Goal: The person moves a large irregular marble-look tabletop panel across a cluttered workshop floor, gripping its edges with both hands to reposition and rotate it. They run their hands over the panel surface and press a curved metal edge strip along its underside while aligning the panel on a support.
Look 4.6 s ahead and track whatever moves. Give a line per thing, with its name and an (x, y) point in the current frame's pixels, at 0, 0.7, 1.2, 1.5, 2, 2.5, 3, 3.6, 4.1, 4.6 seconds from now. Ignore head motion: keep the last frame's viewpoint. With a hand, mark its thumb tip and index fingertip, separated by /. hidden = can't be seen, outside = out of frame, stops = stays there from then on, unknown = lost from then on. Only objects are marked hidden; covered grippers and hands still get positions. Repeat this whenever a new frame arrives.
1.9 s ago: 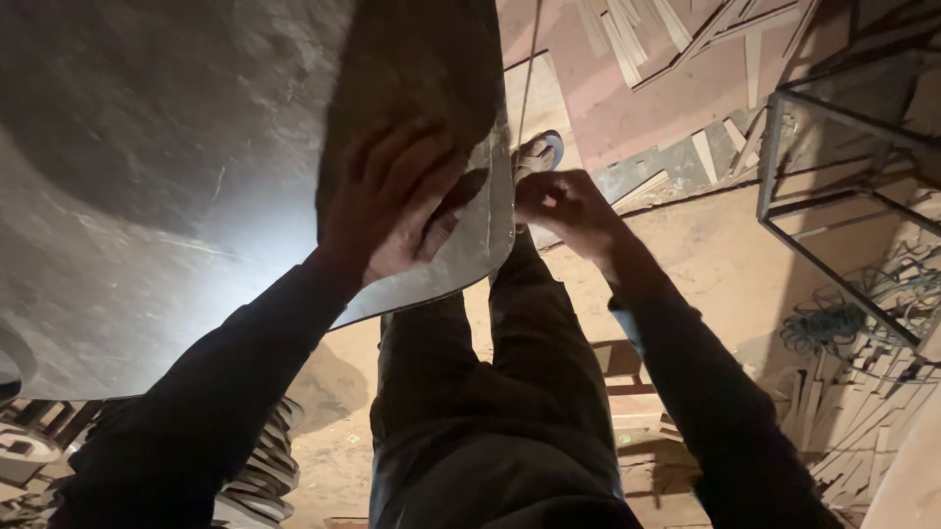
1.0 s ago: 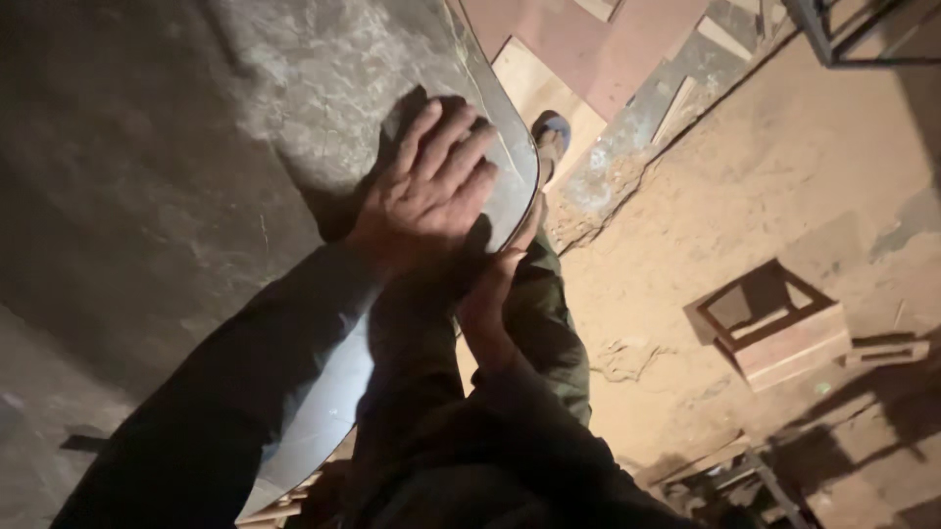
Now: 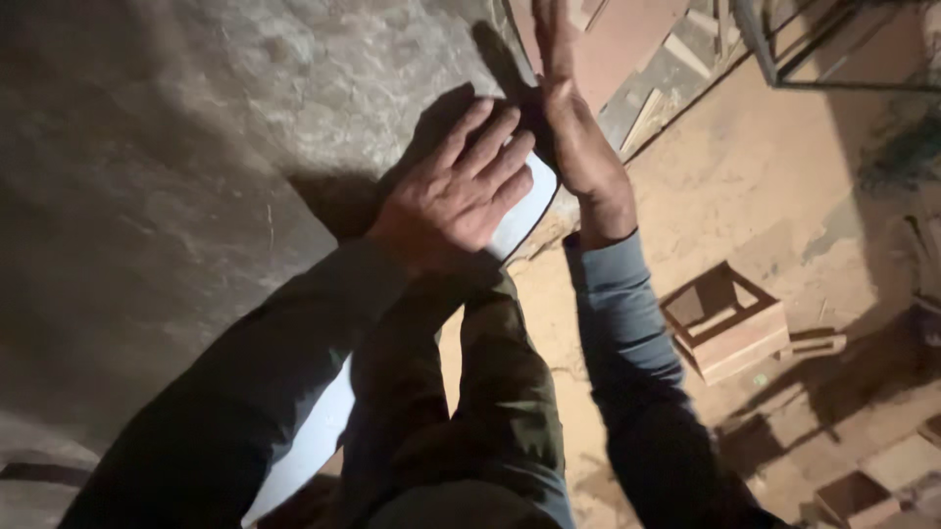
grey marble-look tabletop panel: (221, 191) (220, 196) (203, 166) (194, 135) (168, 179) (265, 180) (304, 209) (304, 192) (312, 140) (321, 145)
long flexible grey edge strip: (529, 73) (546, 145) (521, 55) outside outside outside outside outside outside outside
left hand: (510, 202)/(516, 167) (508, 190)/(506, 166) (502, 180)/(498, 158) (512, 186)/(513, 161) (510, 129)/(508, 94) (455, 113)/(441, 75) (477, 131)/(452, 77) (510, 117)/(483, 50) (521, 148)/(514, 45) (534, 148)/(520, 62)
right hand: (573, 89)/(563, 6) (670, 135)/(661, 61) (547, 271)/(578, 198) (626, 80)/outside outside (541, 4)/(518, 13) outside/(534, 13) (564, 42)/(533, 29) (567, 99)/(525, 48) outside

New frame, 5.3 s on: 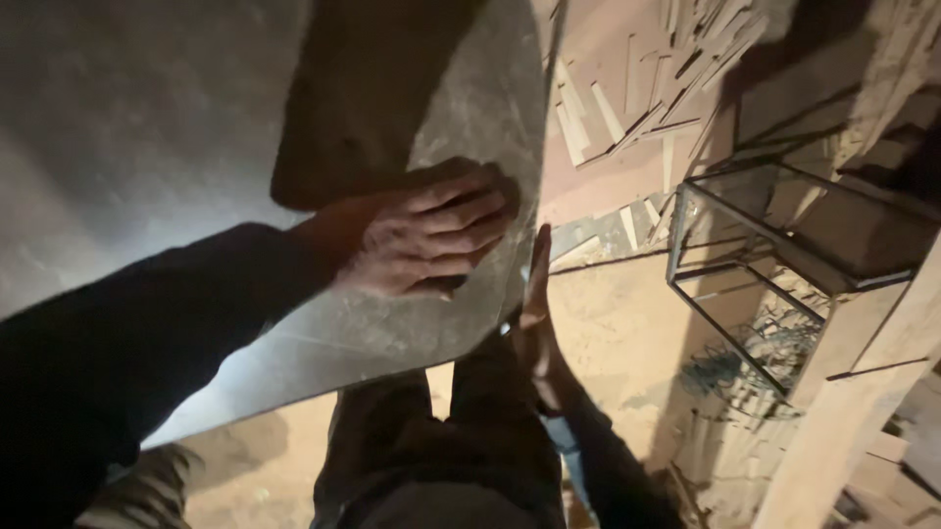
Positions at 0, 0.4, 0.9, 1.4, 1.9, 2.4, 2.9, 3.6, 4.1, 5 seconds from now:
grey marble-look tabletop panel: (257, 169) (260, 184) (270, 195) (226, 174) (201, 133) (144, 135) (224, 148) (298, 199) (292, 187) (247, 180)
long flexible grey edge strip: (553, 59) (569, 54) (541, 171) (536, 151) (548, 79) outside outside outside outside (558, 52)
left hand: (456, 303)/(487, 230) (464, 308)/(491, 230) (456, 292)/(491, 233) (450, 287)/(491, 232) (446, 288)/(488, 227) (456, 277)/(473, 220) (468, 195)/(469, 137) (453, 198)/(478, 143) (453, 180)/(467, 133) (470, 194)/(450, 133)
right hand: (542, 322)/(552, 222) (590, 193)/(581, 99) (588, 225)/(590, 126) (562, 320)/(577, 253) (547, 283)/(553, 223) (592, 64)/outside outside outside outside (659, 137)/(638, 51)

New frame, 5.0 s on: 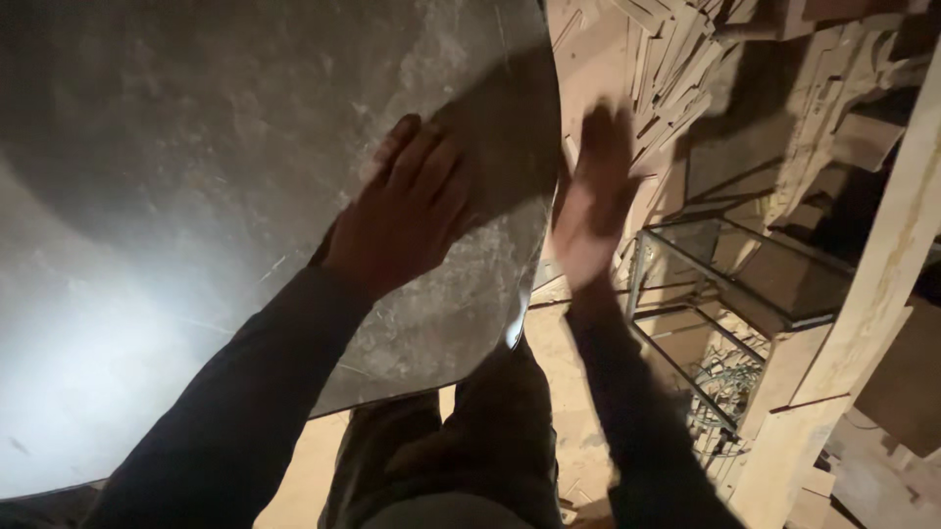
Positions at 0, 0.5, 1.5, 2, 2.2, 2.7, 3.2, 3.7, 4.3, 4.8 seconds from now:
grey marble-look tabletop panel: (265, 191) (302, 175) (284, 165) (273, 215) (278, 209) (279, 187) (275, 199) (140, 189) (156, 196) (141, 235)
long flexible grey edge strip: (557, 103) (559, 125) (534, 182) (537, 212) (555, 149) outside outside hidden hidden (104, 9)
left hand: (475, 219)/(462, 163) (474, 234)/(474, 179) (461, 220)/(464, 169) (466, 218)/(465, 165) (466, 226)/(483, 175) (485, 233)/(495, 173) (476, 219)/(472, 178) (246, 211)/(203, 207) unknown
right hand: (643, 180)/(623, 109) (619, 218)/(625, 121) (596, 85)/(564, 35) (536, 243)/(492, 235) (562, 189)/(513, 182) (518, 60)/(499, 40) outside/(475, 1) (341, 205)/(307, 187) (321, 245)/(243, 240) (309, 276)/(224, 260)

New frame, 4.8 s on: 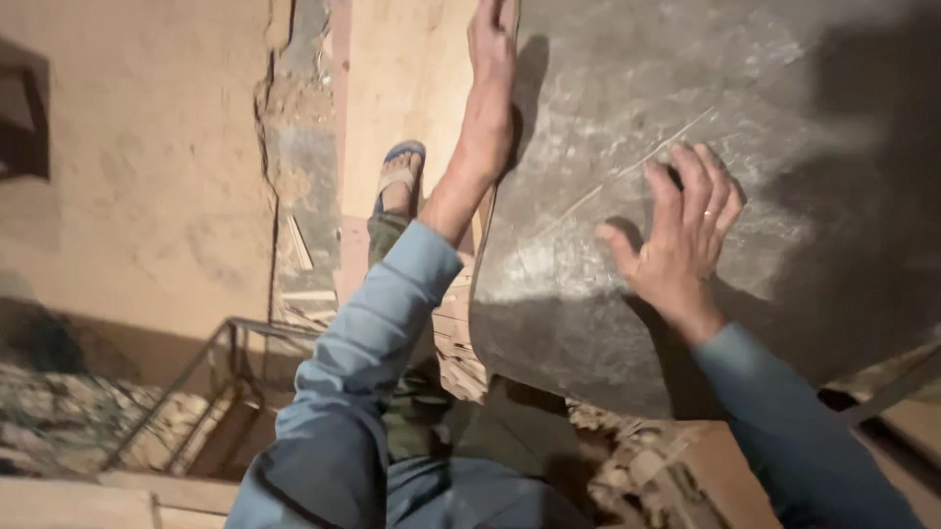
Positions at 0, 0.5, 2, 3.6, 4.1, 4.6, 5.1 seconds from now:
grey marble-look tabletop panel: (735, 162) (695, 251) (711, 264) (768, 286) (774, 261) (832, 266) (811, 279)
long flexible grey edge strip: (890, 397) (876, 461) (809, 459) (874, 441) (885, 426) (912, 407) (867, 431)
left hand: (500, 44)/outside (458, 265)/(440, 207) (494, 320)/(461, 295) (555, 351)/(525, 334) (620, 382)/(594, 341) (606, 369)/(592, 319) (592, 378)/(589, 321)
right hand: (598, 222)/(652, 165) (630, 193)/(677, 137) (602, 219)/(608, 200) unknown

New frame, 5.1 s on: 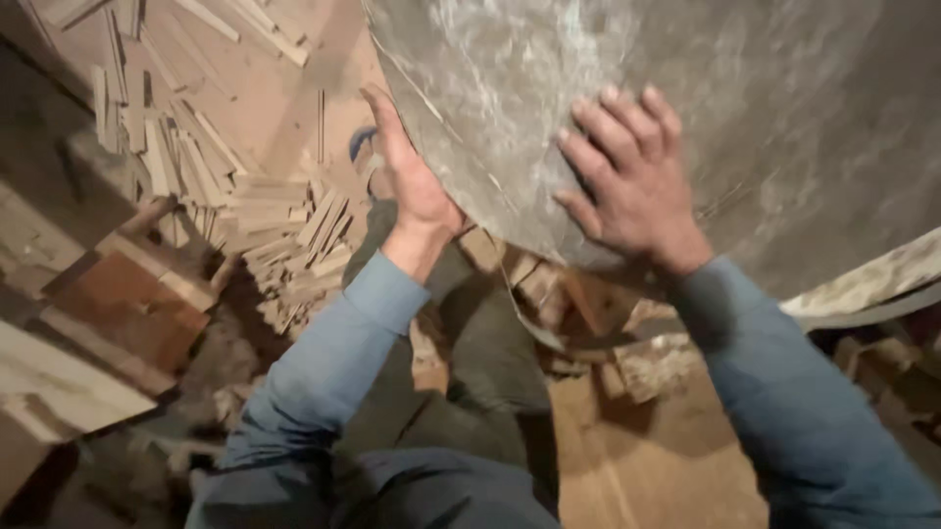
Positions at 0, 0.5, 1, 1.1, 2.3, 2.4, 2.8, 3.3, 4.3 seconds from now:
grey marble-look tabletop panel: (706, 118) (704, 147) (702, 162) (703, 163) (710, 126) (719, 135) (733, 107) outside outside
long flexible grey edge strip: (595, 342) (631, 339) (647, 338) (651, 334) (672, 341) (685, 339) (683, 343) outside outside
left hand: (368, 103)/(418, 60) (411, 175)/(435, 133) (407, 184)/(435, 127) (406, 192)/(433, 135) (344, 134)/(362, 78) (378, 166)/(396, 108) (438, 199)/(446, 157) (448, 160)/(430, 148) outside
right hand: (555, 193)/(561, 137) (559, 191)/(568, 131) (556, 193)/(563, 133) (557, 193)/(563, 134) (560, 191)/(566, 139) (559, 192)/(566, 142) (560, 184)/(566, 132) (720, 325)/(753, 321) (714, 289)/(769, 266)

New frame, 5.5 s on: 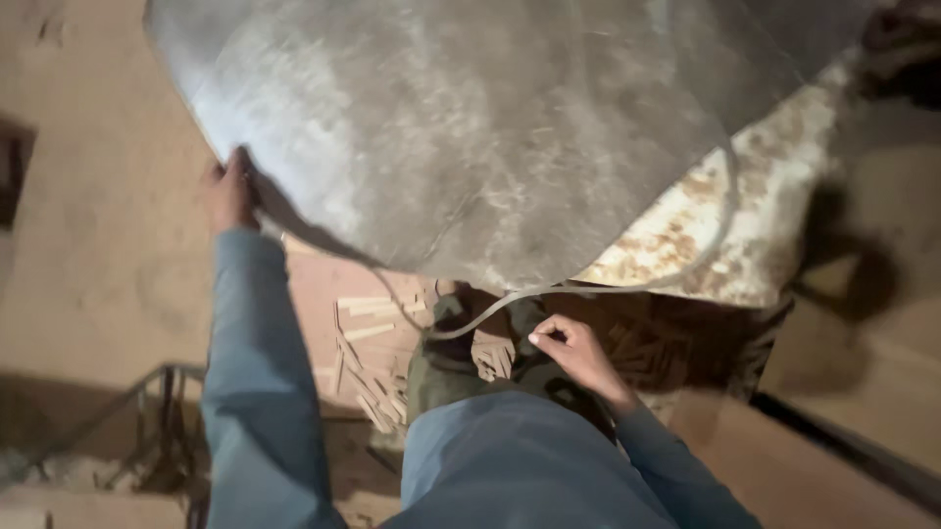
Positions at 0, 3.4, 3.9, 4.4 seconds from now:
grey marble-look tabletop panel: (470, 103) (508, 160) (512, 169) (513, 175)
long flexible grey edge strip: (706, 257) (673, 273) (675, 272) (680, 267)
left hand: (239, 139)/(241, 138) (373, 250)/(370, 238) (391, 262)/(374, 254) (405, 270)/(388, 259)
right hand: (532, 334)/(536, 334) (487, 217)/(466, 189) (484, 218)/(462, 193) (478, 218)/(461, 192)

